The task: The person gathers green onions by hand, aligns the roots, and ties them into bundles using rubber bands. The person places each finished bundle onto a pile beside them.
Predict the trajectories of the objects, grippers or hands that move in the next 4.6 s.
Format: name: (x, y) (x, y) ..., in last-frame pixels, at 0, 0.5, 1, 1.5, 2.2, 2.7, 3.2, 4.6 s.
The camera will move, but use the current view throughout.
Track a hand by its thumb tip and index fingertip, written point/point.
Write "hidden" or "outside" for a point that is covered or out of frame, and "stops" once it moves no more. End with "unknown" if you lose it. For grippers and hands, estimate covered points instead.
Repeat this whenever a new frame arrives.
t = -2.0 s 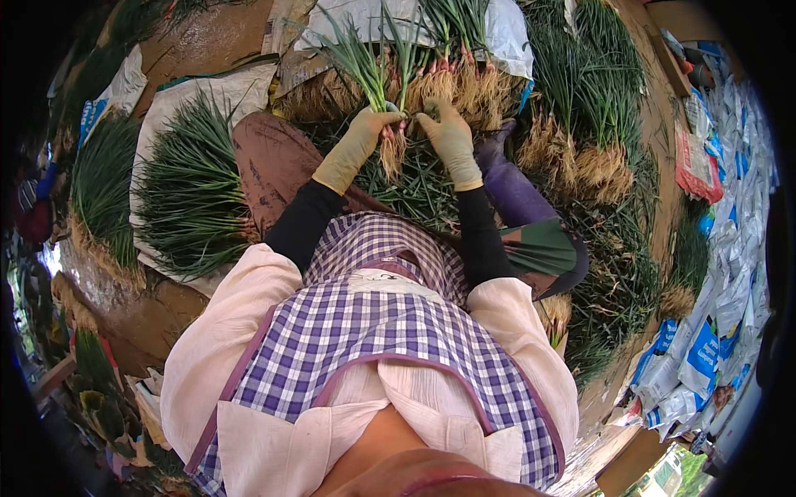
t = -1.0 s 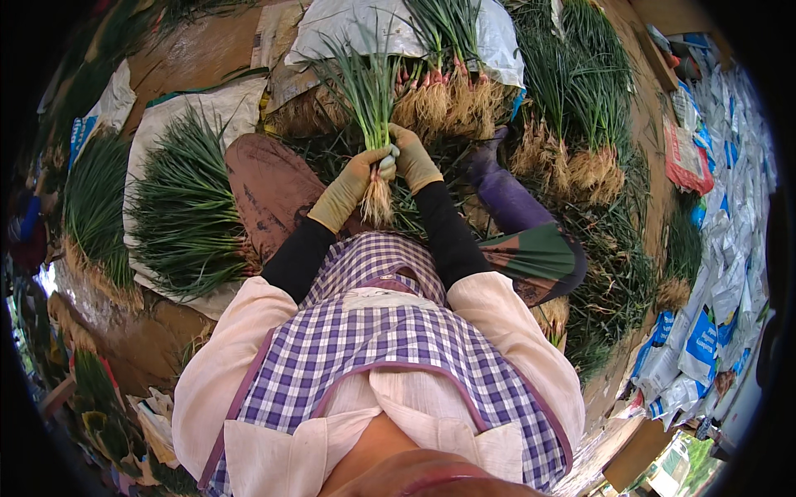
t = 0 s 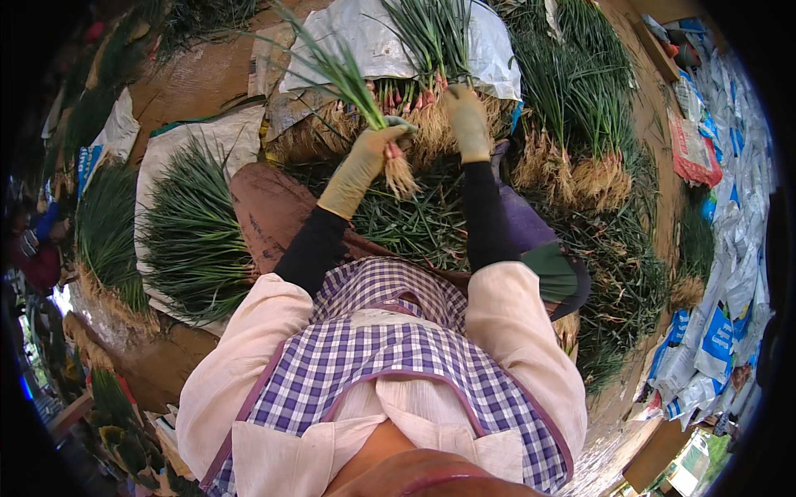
large green onion bunch: (366, 104) (369, 128) (356, 151) (354, 154) (351, 122) (364, 136) (355, 139) (352, 139)
left hand: (401, 130)/(408, 129) (398, 141)/(400, 146) (387, 168)/(395, 169) (391, 180)/(395, 189) (370, 134)/(380, 135) (392, 150)/(396, 159) (380, 157)/(383, 150) (363, 152)/(368, 143)
right hand: (441, 95)/(450, 94) (420, 138)/(413, 142) (405, 146)/(407, 130) (396, 156)/(386, 154) (438, 89)/(450, 85) (402, 147)/(392, 152) (400, 179)/(401, 175) (401, 186)/(404, 189)

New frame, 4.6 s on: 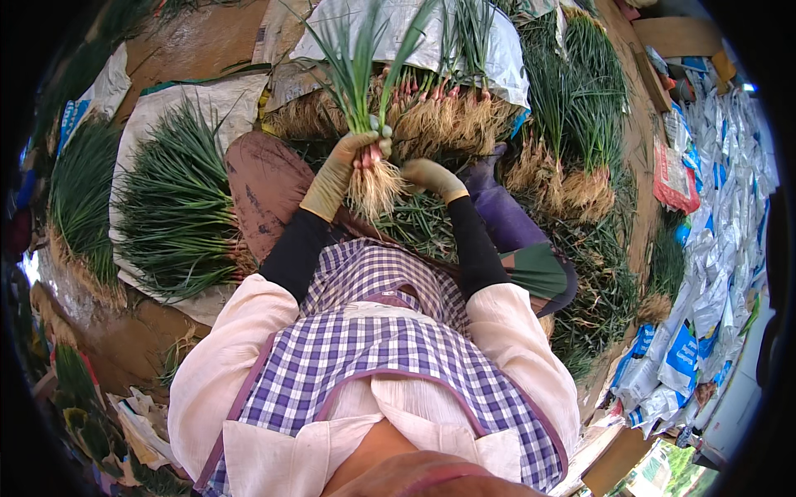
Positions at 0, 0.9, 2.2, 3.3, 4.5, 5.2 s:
large green onion bunch: (364, 117) (385, 114) (368, 113) (373, 111) (375, 108) (377, 120)
left hand: (375, 131)/(380, 123) (403, 132)/(410, 137) (388, 125)/(398, 124) (391, 127)/(401, 123) (386, 125)/(399, 124) (389, 136)/(398, 135)
right hand: (400, 172)/(402, 176) (402, 139)/(400, 141) (447, 106)/(448, 106) (474, 95)/(479, 104) (469, 72)/(479, 78) (415, 115)/(407, 115)

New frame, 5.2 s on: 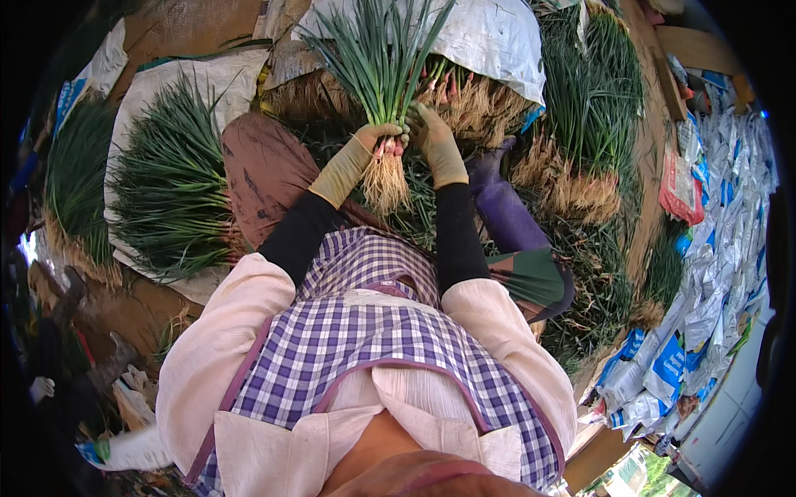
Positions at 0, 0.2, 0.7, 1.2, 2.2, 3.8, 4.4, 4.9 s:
large green onion bunch: (384, 107) (387, 109) (351, 89) (339, 90) (274, 86) (278, 59) (372, 102) (360, 108)
white and blue plastic sack: (460, 32) (460, 32) (460, 32) (416, 8) outside stops
left hand: (396, 125)/(405, 125) (396, 129)/(408, 128) (364, 94)/(374, 91) (353, 96)/(359, 89) (288, 89)/(286, 74) (279, 69)/(303, 46) (384, 113)/(405, 113) (372, 119)/(388, 120)
right hand: (425, 105)/(416, 104) (421, 102)/(411, 101) (514, 105)/(535, 97) (554, 79)/(560, 74) (399, 18)/(412, 22) (431, 127)/(439, 123) (432, 85)/(444, 90) (393, 151)/(398, 144)

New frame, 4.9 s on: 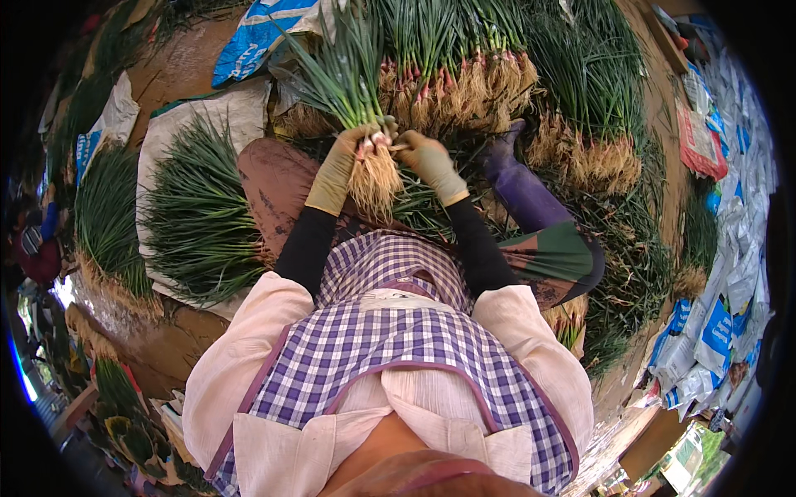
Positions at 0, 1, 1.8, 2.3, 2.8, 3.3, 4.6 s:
large green onion bunch: (361, 114) (356, 112) (383, 120) (382, 97) (385, 96) (415, 122) (425, 128)
left hand: (373, 123)/(389, 121) (375, 127)/(388, 118) (402, 142)/(403, 149) (385, 120)/(403, 113) (392, 116)/(411, 107) (424, 141)/(435, 143) (437, 149)/(446, 156)
right hand: (401, 150)/(405, 143) (426, 92)/(435, 88) (406, 123)/(417, 112) (517, 89)/(522, 84) (513, 69)/(518, 75) (457, 145)/(440, 142) (472, 135)/(464, 128)

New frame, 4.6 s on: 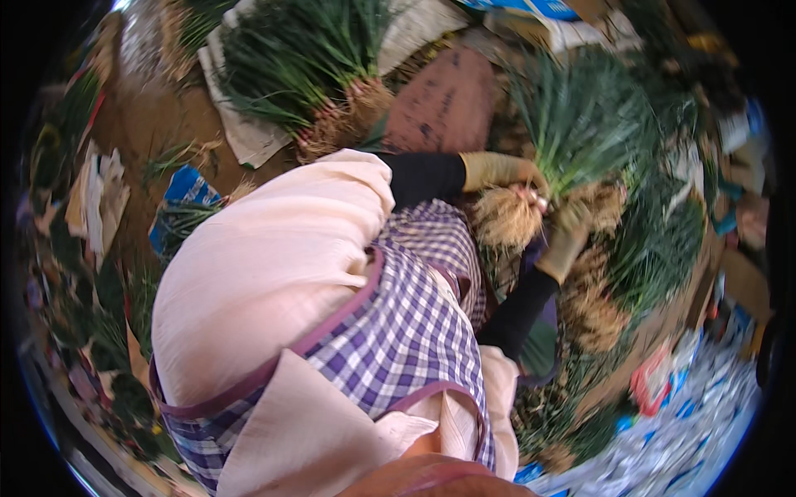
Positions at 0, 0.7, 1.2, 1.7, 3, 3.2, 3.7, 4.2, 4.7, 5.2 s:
large green onion bunch: (555, 174) (465, 5) (322, 76) (334, 47) stops
small green onion bunch: hidden hidden hidden hidden hidden hidden (624, 170) (598, 134) (582, 107) (536, 118)
left hand: (546, 194)/(545, 205) (480, 31)/(497, 26) (317, 104)/(326, 106) (332, 30)/(343, 26) (344, 80)/(344, 80) (499, 48)/(502, 49) (599, 183)/(593, 187) (583, 147)/(589, 153) (570, 127)/(561, 121) (520, 140)/(520, 134)
right hand: (568, 210)/(568, 201) (594, 195)/(584, 192) (547, 210)/(551, 209) (560, 141)/(564, 145) (627, 189)/(624, 178) (591, 161)/(590, 165) (618, 204)/(614, 200) (631, 246)/(634, 243) (593, 182)/(592, 179) (538, 133)/(535, 136)

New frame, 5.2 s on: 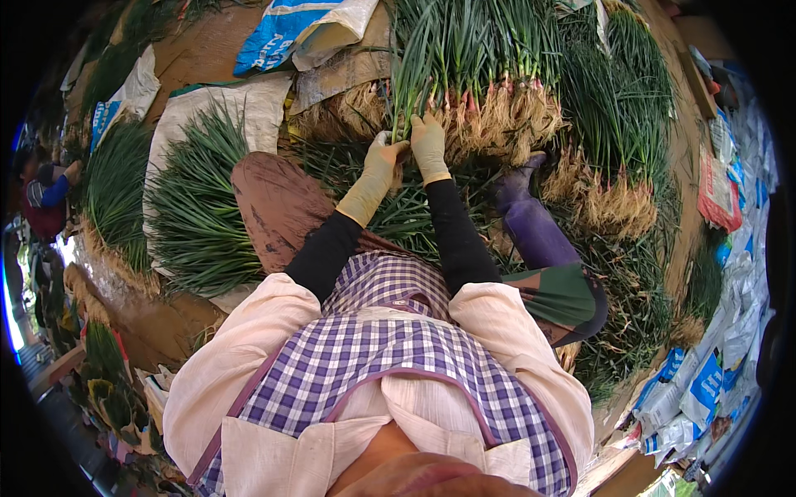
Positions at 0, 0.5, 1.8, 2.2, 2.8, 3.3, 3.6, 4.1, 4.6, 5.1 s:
small green onion bunch: (402, 106) (380, 100) (406, 96) (433, 86) (397, 98) (420, 106) (407, 134) (378, 108) (416, 105) (407, 116)
left hand: (404, 139)/(402, 132) (393, 125)/(406, 134) (422, 130)/(425, 130) (450, 109)/(453, 110) (409, 111)/(418, 112) (436, 125)/(440, 126) (429, 152)/(430, 150) (404, 120)/(413, 120) (438, 118)/(442, 121) (419, 123)/(430, 122)
right hand: (414, 116)/(418, 118) (440, 92)/(453, 89) (477, 96)/(485, 101) (492, 96)/(490, 94) (594, 124)/(583, 118) (467, 122)/(470, 121) (437, 132)/(432, 136) (488, 133)/(496, 124) (490, 108)/(492, 106) (608, 141)/(600, 137)

